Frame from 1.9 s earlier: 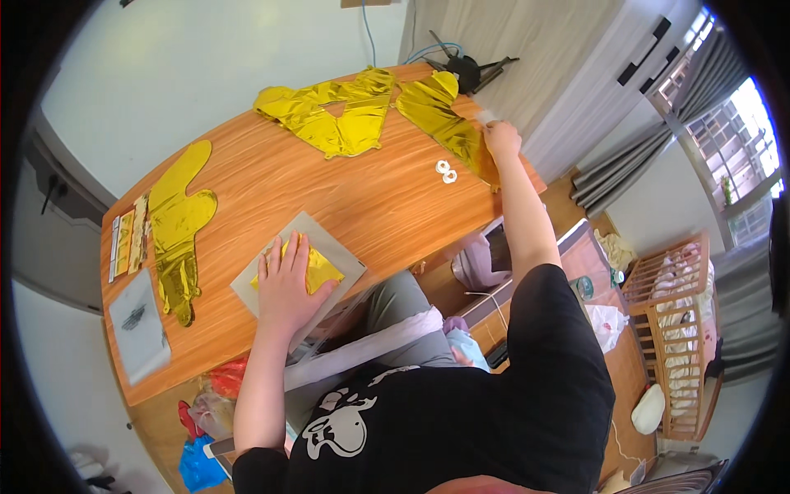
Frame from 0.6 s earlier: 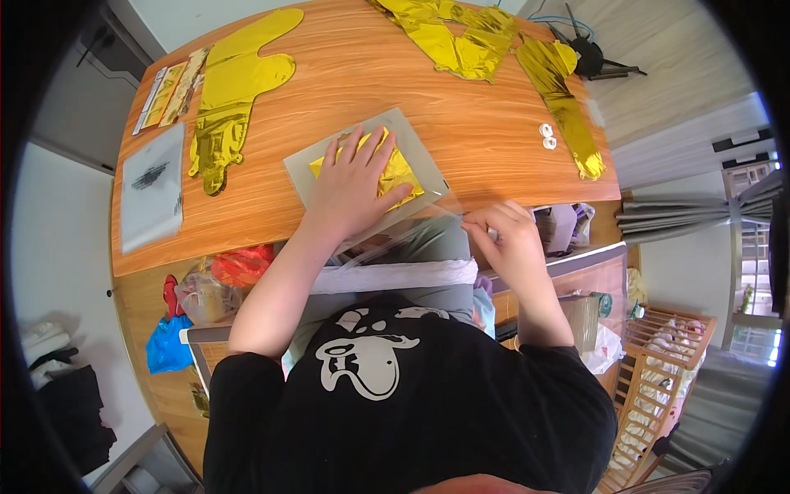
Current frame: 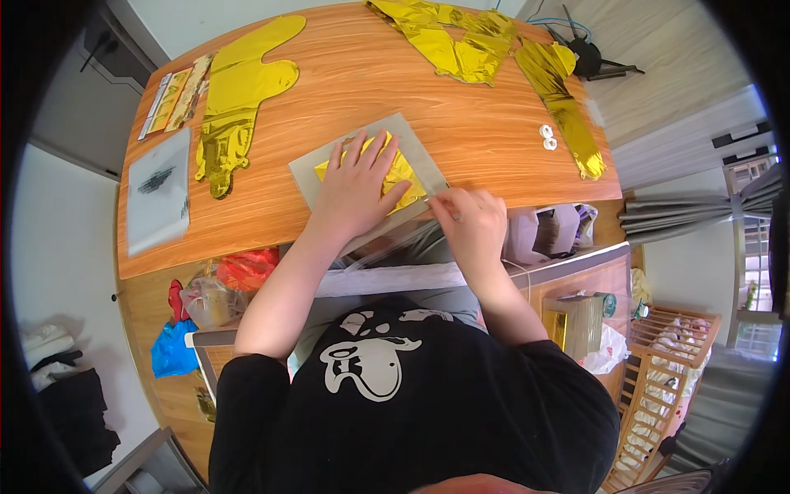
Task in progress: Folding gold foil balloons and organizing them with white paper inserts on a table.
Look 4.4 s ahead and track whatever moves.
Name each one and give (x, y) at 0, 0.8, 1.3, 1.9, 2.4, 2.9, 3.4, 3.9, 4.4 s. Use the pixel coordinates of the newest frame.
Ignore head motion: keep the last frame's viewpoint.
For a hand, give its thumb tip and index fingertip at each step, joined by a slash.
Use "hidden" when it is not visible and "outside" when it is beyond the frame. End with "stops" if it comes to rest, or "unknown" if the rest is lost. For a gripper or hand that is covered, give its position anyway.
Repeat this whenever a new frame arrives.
clear packet with card and folded gold balloons: (369, 177) (369, 175) (371, 182) (370, 182) (370, 182) (370, 183) (379, 198) (384, 197) (383, 205)
left hand: (406, 185)/(391, 140) (408, 191)/(393, 139) (391, 158)/(373, 121) (309, 247)/(342, 264) (320, 246)/(351, 265) (344, 255)/(353, 270) (332, 270)/(335, 282) (323, 263)/(317, 248) (347, 277)/(348, 252)
right hand: (440, 204)/(446, 202) (435, 206)/(439, 196) (422, 220)/(420, 209) (379, 254)/(377, 247) (352, 270)/(352, 265) (369, 268)/(373, 261) (581, 210)/(577, 207) (469, 243)/(473, 208) (449, 243)/(445, 231)

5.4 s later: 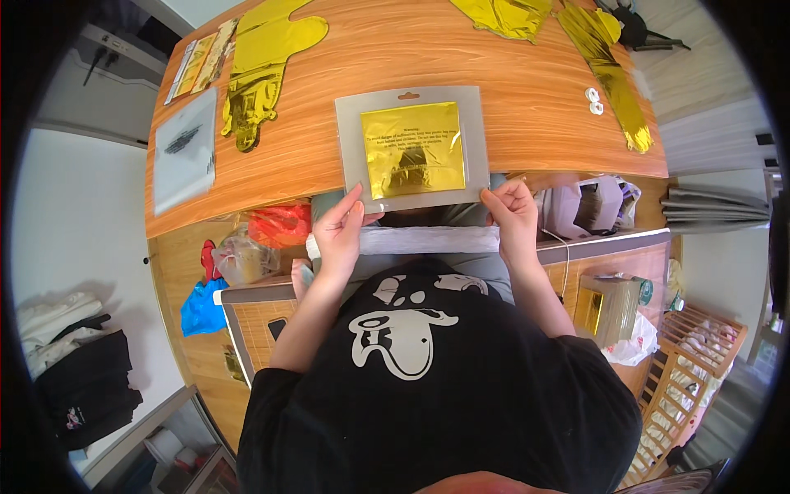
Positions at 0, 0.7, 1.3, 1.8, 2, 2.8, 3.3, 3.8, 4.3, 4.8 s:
clear packet with card and folded gold balloons: (412, 149) (416, 154) (351, 185) (372, 186) (372, 206) (638, 327) (619, 310) (617, 318) hidden hidden
left hand: (359, 204)/(361, 186) (357, 197)/(355, 174) (423, 227)/(422, 208) (320, 217)/(317, 197) (329, 232)/(325, 210) (430, 252)/(441, 240) (409, 254)/(422, 247) (366, 261)/(366, 250) (311, 352)/(287, 351) (352, 312)/(334, 290)
right hand: (486, 192)/(492, 193) (487, 190)/(483, 186) (435, 219)/(440, 214) (435, 241)/(443, 237) (464, 234)/(475, 219) (641, 334)/(642, 334) (614, 298)/(610, 303) (584, 259)/(584, 257) (410, 234)/(401, 233) (371, 289)/(349, 294)

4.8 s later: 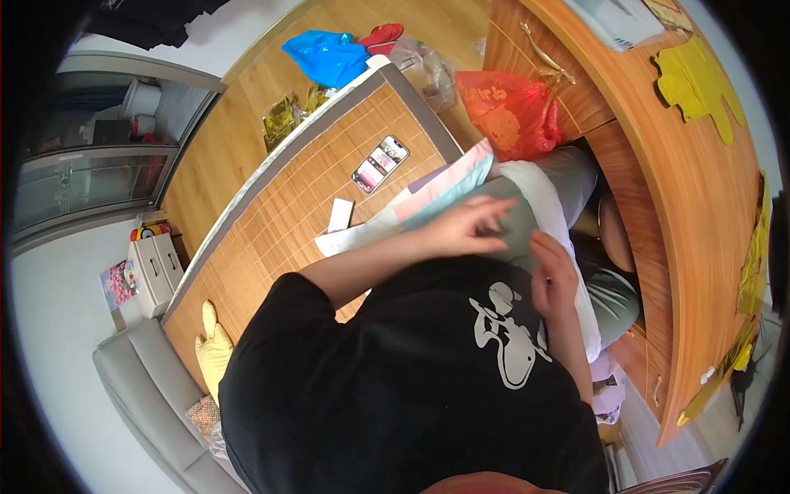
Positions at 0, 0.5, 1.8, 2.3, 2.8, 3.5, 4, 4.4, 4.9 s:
left hand: (494, 242)/(508, 211) (491, 235)/(500, 234) (499, 222)/(512, 219) (536, 210)/(545, 209) (546, 132)/(521, 106) (532, 152)/(530, 148) (516, 154)/(521, 134) (514, 162)/(524, 140) (508, 154)/(505, 122)
right hand: (544, 260)/(537, 242) (496, 249)/(489, 229) (523, 230)/(525, 224) (574, 222)/(574, 219) (598, 225)/(598, 222) (552, 144)/(554, 140) (535, 158)/(533, 146) (527, 161)/(525, 154) (557, 188)/(561, 167)

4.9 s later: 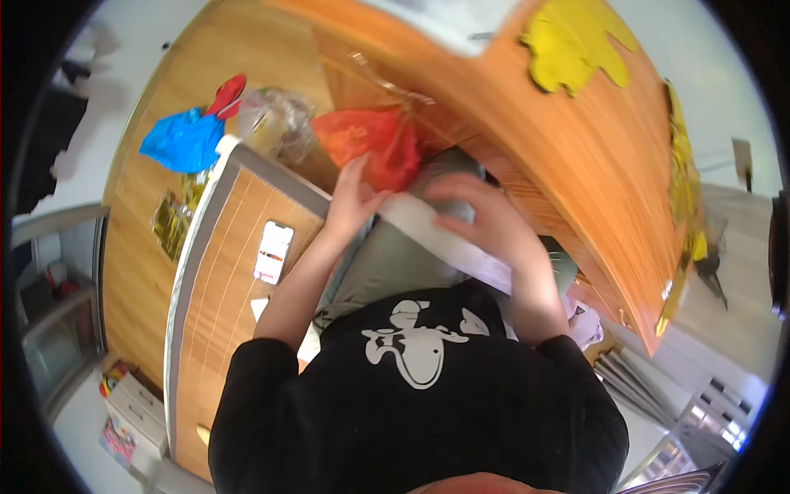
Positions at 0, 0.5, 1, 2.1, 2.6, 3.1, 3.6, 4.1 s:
left hand: (385, 189)/(370, 157) (500, 251)/(517, 239) unknown
right hand: (446, 230)/(442, 204) outside outside/(585, 493) (600, 493)/(593, 487) (606, 493)/(601, 487) (616, 464)/(616, 453) (667, 201)/(673, 185) (656, 200)/(660, 180)

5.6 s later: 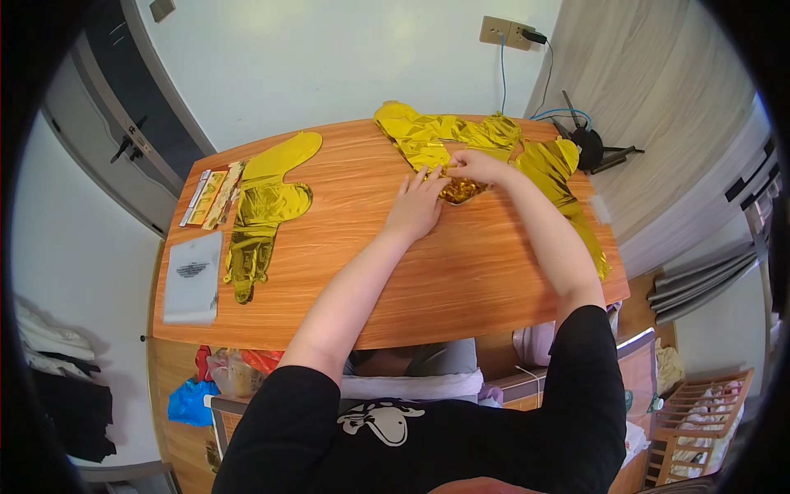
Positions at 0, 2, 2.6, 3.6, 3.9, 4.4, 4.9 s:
gold foil letter A balloon: (452, 151) (500, 75) (524, 48) (483, 462) (417, 350) (353, 264) (339, 259)
left hand: (441, 200)/(445, 178) (443, 198)/(435, 182) (444, 197)/(436, 181) (390, 384)/(392, 375) (343, 330)/(345, 328) (291, 252)/(275, 238) (262, 286)/(224, 265)
right hand: (448, 169)/(452, 171) (554, 30)/(560, 33) outside/(578, 5) (534, 479)/(515, 461) (424, 214)/(400, 168) (399, 274)/(399, 235) (310, 264)/(308, 245)

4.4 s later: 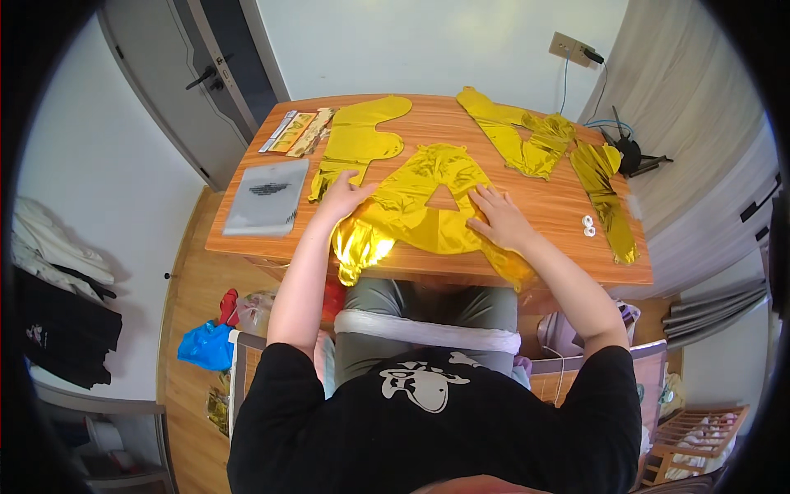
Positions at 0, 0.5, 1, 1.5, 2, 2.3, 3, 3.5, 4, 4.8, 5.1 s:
gold foil letter F balloon: (355, 142) (355, 142) (356, 147) (365, 146) (474, 88) (486, 153) (463, 198) (459, 206) stops
left hand: (376, 188)/(358, 177) (342, 213)/(310, 187) (341, 216)/(315, 188) (340, 216)/(318, 193) (350, 214)/(335, 194) (373, 240)/(370, 224) unknown
right hand: (471, 223)/(475, 192) (399, 197)/(398, 182) (336, 210)/(340, 205) (382, 139)/(378, 141) (509, 97)/(500, 91) (486, 221)/(471, 208) (458, 271)/(454, 260) (559, 240)/(559, 228) (613, 252)/(615, 245) (625, 243)/(620, 242) (621, 243)/(619, 245)

